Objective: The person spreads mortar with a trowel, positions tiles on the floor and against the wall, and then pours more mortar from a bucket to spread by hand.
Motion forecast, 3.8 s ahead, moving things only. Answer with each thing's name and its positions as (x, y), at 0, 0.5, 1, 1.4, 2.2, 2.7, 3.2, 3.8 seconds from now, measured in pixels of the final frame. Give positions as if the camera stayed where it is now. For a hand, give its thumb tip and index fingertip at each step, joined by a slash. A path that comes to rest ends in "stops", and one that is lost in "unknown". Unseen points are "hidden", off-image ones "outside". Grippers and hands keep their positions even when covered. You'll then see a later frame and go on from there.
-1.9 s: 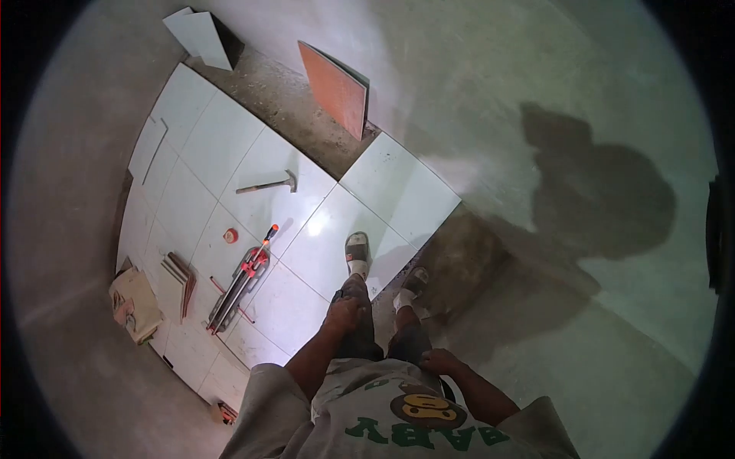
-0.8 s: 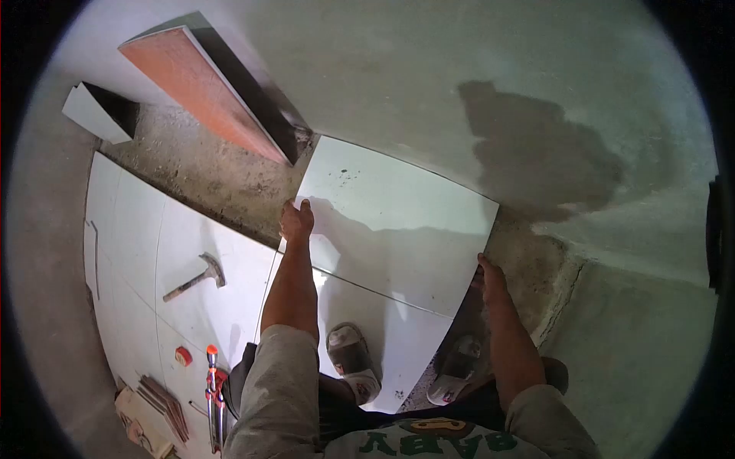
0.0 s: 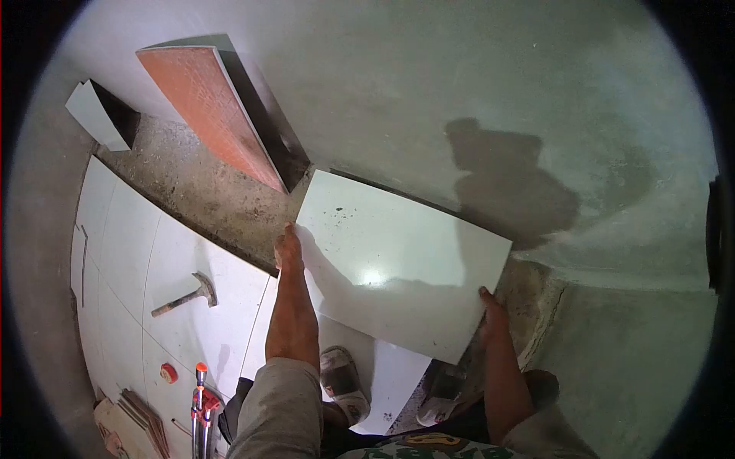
large white ceramic tile: (397, 263) (507, 281) (512, 304) (504, 266) (522, 259) (516, 276) (501, 275) (380, 212)
left hand: (286, 224)/(289, 235) (355, 258)/(370, 256) (345, 255)/(356, 252) (357, 261)/(370, 263) (362, 265)/(363, 274) (319, 274)/(330, 260) (417, 354)/(405, 342) (411, 348)/(394, 327)
right hand: (483, 289)/(479, 287) (621, 311)/(624, 300) (586, 306)/(602, 306) (577, 258)/(590, 248) (609, 203)/(619, 184) (586, 217)/(595, 201) (566, 226)/(590, 206) (410, 130)/(470, 115)

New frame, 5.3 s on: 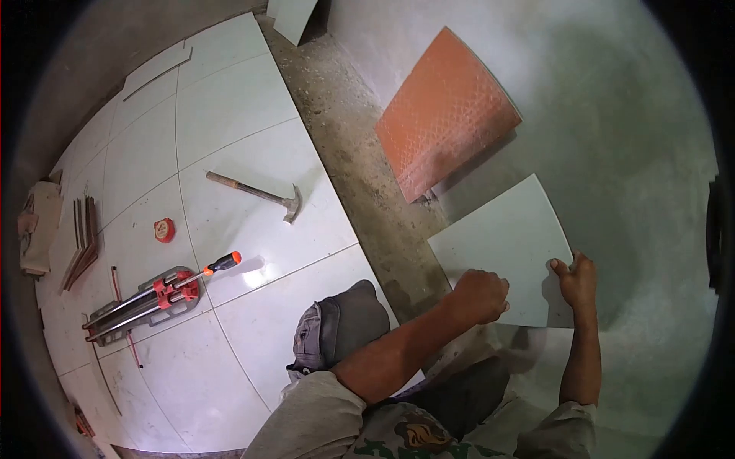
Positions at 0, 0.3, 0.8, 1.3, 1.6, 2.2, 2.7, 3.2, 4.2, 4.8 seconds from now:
large white ceramic tile: (508, 252) (471, 206) (413, 130) (398, 112) (399, 118) (394, 128) (399, 129) (401, 129) (414, 117) (413, 114)
left hand: (504, 306)/(494, 294) (502, 301)/(491, 288) (496, 282)/(484, 274) (486, 258)/(477, 251) (480, 259)/(477, 251) (484, 250)/(478, 245) (486, 251)/(473, 248) (480, 259)/(466, 252) (478, 268)/(474, 266) (482, 263)/(473, 257)
right hand: (557, 259)/(569, 255) (535, 206)/(547, 197) (459, 91)/(475, 79) (438, 64)/(454, 55) (463, 65)/(467, 55) (462, 78)/(470, 60) (466, 82)/(474, 68) (477, 79)/(484, 62) (491, 85)/(498, 70) (486, 88)/(497, 72)

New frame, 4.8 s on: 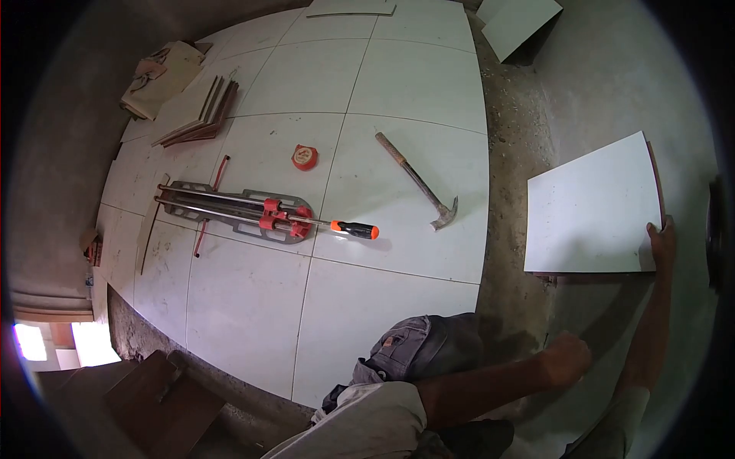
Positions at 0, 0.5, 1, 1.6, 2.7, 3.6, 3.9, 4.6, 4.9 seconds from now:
large white ceramic tile: (594, 209) (593, 209) (606, 204) (601, 193) (601, 193) hidden hidden hidden hidden
left hand: (575, 377)/(573, 367) (578, 384)/(574, 374) (579, 371)/(570, 367) (344, 383)/(342, 374) outside (88, 403)/(106, 409) (63, 389)/(69, 391) unknown
right hand: (653, 225)/(665, 215) (655, 224)/(665, 218) (651, 225)/(659, 221) (662, 277)/(667, 270) (589, 38)/(595, 56) (110, 131)/(121, 124) (75, 158)/(84, 152) (59, 171)/(61, 169) (62, 198)/(65, 195)

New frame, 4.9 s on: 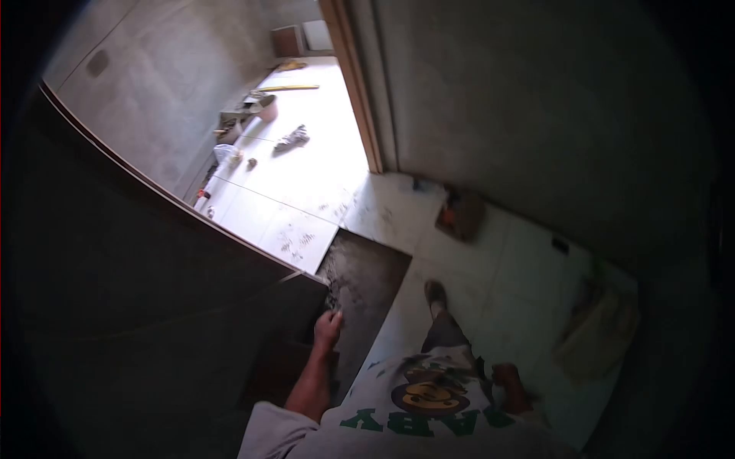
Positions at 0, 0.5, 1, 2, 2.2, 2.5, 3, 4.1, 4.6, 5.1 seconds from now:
left hand: (339, 312)/(341, 317) (236, 195)/(224, 198) (161, 122)/(145, 127) unknown
right hand: (492, 375)/(495, 373) (490, 149)/(495, 156) (416, 132)/(423, 133) (273, 101)/(277, 103) (293, 113)/(299, 113) (301, 113)/(306, 112) (258, 122)/(263, 122) (268, 119)/(275, 118) unknown

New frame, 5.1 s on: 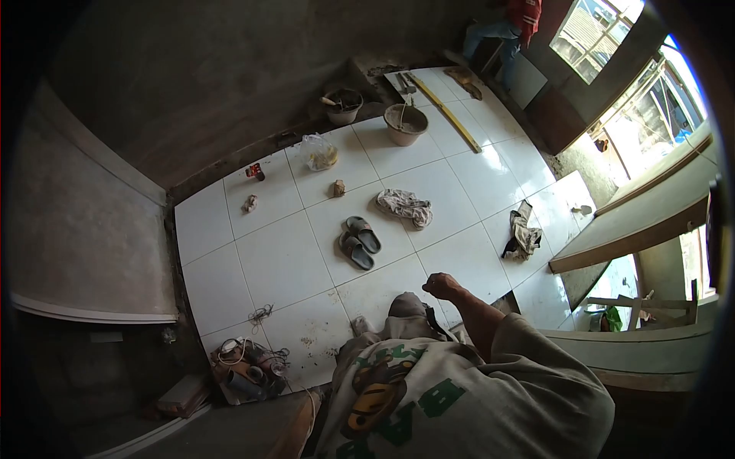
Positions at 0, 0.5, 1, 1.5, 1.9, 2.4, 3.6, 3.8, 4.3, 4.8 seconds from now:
bucket full of mortar: hidden hidden hidden hidden hidden hidden (464, 13) (464, 13) (464, 62) (493, 121)
left hand: (151, 450)/outside (352, 246)/(343, 240) (410, 238)/(402, 236) (406, 197)/(398, 199) (445, 200)/(436, 204) (466, 240)/(459, 245) (461, 246)/(459, 250) (456, 255)/(456, 257) (473, 277)/(474, 281) (491, 310)/(491, 311)
right hand: (429, 286)/(435, 288) (505, 299)/(506, 305) (521, 297)/(520, 304) (517, 259)/(516, 265) (540, 210)/(543, 216) (526, 178)/(526, 180) (463, 101)/(460, 107) (447, 75)/(444, 81) (424, 36)/(427, 42) (460, 98)/(472, 104)

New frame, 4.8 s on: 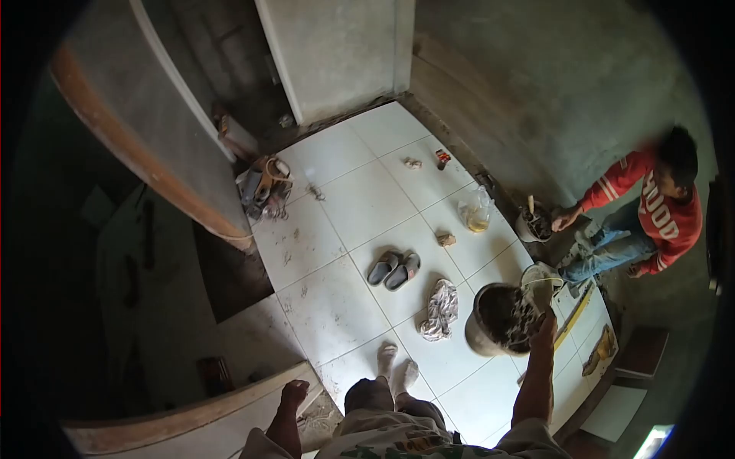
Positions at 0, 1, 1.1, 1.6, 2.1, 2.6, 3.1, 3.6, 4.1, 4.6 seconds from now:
bucket full of mortar: (503, 320) (297, 292) (274, 277) (207, 241) (152, 251) (133, 257) (102, 214) (108, 187) (120, 158) (131, 120)
left hand: (308, 384)/(309, 386) (252, 341)/(256, 345) (225, 324)/(231, 327) (195, 369)/(201, 369) (189, 393)/(195, 393) (116, 364)/(120, 365) (88, 282)/(91, 286) (91, 260)/(93, 263) (94, 172)/(95, 175) (111, 162)/(112, 165)
right hand: (549, 305)/(547, 322) (393, 284)/(388, 283) (374, 267)/(369, 269) (265, 220)/(262, 224) (195, 229)/(198, 230) (176, 241)/(182, 245) (141, 217)/(141, 220) (137, 192)/(142, 195) (141, 167)/(142, 171) (148, 130)/(148, 133)

